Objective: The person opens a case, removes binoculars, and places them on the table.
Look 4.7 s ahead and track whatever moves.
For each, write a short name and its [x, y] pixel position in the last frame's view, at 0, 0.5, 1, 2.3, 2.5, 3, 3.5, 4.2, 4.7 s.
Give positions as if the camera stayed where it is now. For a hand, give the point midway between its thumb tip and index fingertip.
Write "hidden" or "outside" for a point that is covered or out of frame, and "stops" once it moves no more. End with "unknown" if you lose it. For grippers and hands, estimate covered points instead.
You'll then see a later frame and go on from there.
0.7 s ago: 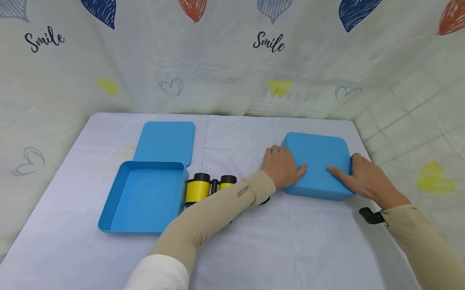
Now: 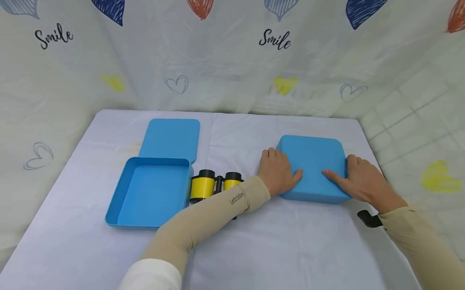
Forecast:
blue plastic case base: [312, 197] [307, 202] [302, 206] [295, 215] [294, 215] [293, 217] [291, 219] stops
blue plastic case lid: [312, 165] [307, 169] [302, 173] [293, 181] [292, 181] [292, 182] [289, 184] stops
left hand: [296, 168] [290, 174] [284, 178] [275, 188] [274, 189] [272, 191] [270, 192] [267, 192] [268, 186]
right hand: [345, 169] [339, 174] [334, 178] [325, 186] [325, 187] [323, 188] [322, 190] [320, 190] [323, 187]

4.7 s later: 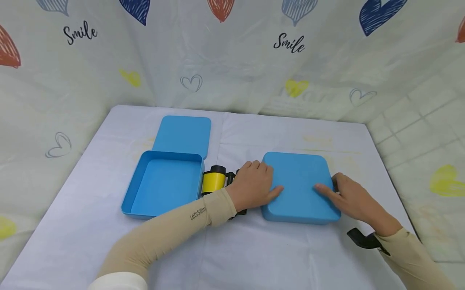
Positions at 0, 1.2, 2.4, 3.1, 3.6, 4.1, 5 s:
left hand: [279, 183] [274, 175] [274, 174] [277, 175] [277, 175] [277, 174] [280, 176]

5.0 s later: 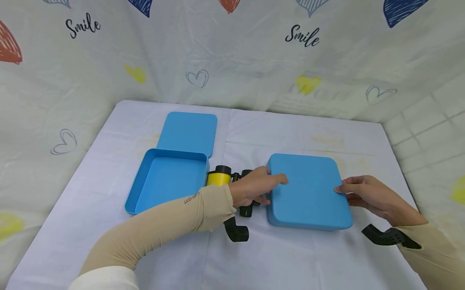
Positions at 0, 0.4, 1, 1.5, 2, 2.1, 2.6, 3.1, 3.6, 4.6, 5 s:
left hand: [288, 181] [288, 183] [287, 183] [288, 184] [286, 180] [285, 178] [287, 182] [285, 184] [281, 183] [279, 181] [278, 178]

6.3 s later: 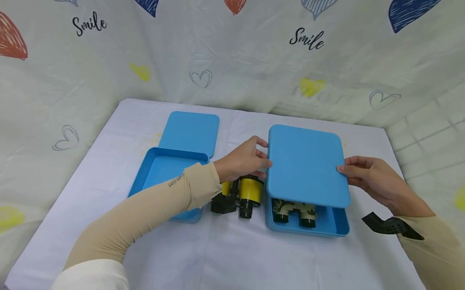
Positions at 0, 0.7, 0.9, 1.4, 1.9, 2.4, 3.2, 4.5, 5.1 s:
blue plastic case lid: [307, 166] [305, 145] [305, 140] [302, 133] [301, 127] [297, 129] [292, 139] stops
left hand: [277, 155] [275, 134] [275, 130] [274, 124] [275, 119] [272, 123] [268, 132] [277, 132] [280, 145]
right hand: [347, 167] [343, 147] [342, 141] [339, 132] [336, 126] [329, 129] [323, 137] [332, 135] [327, 149]

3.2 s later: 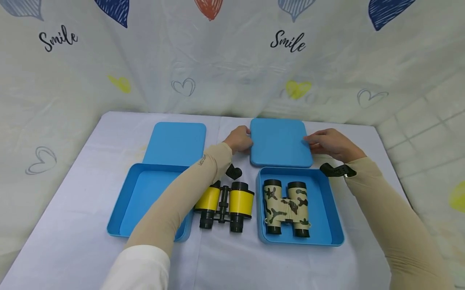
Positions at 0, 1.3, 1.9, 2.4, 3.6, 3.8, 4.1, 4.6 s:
left hand: [256, 138] [263, 138] [266, 151] [266, 169] [270, 203] stops
right hand: [312, 139] [320, 138] [314, 153] [304, 177] [291, 213] stops

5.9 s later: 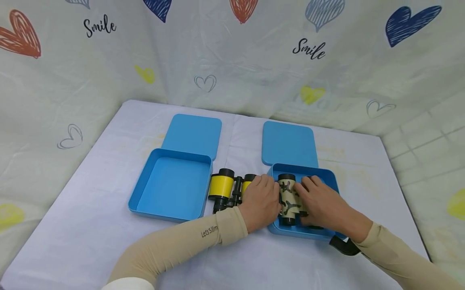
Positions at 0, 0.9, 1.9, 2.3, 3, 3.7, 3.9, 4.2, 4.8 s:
camouflage binoculars: [299, 201] [309, 197] [326, 190] [334, 185] [346, 180] [360, 182] [365, 183] [370, 186] [377, 190]
right hand: [304, 206] [315, 204] [333, 196] [341, 190] [352, 186] [368, 188] [372, 190] [377, 192] [385, 197]

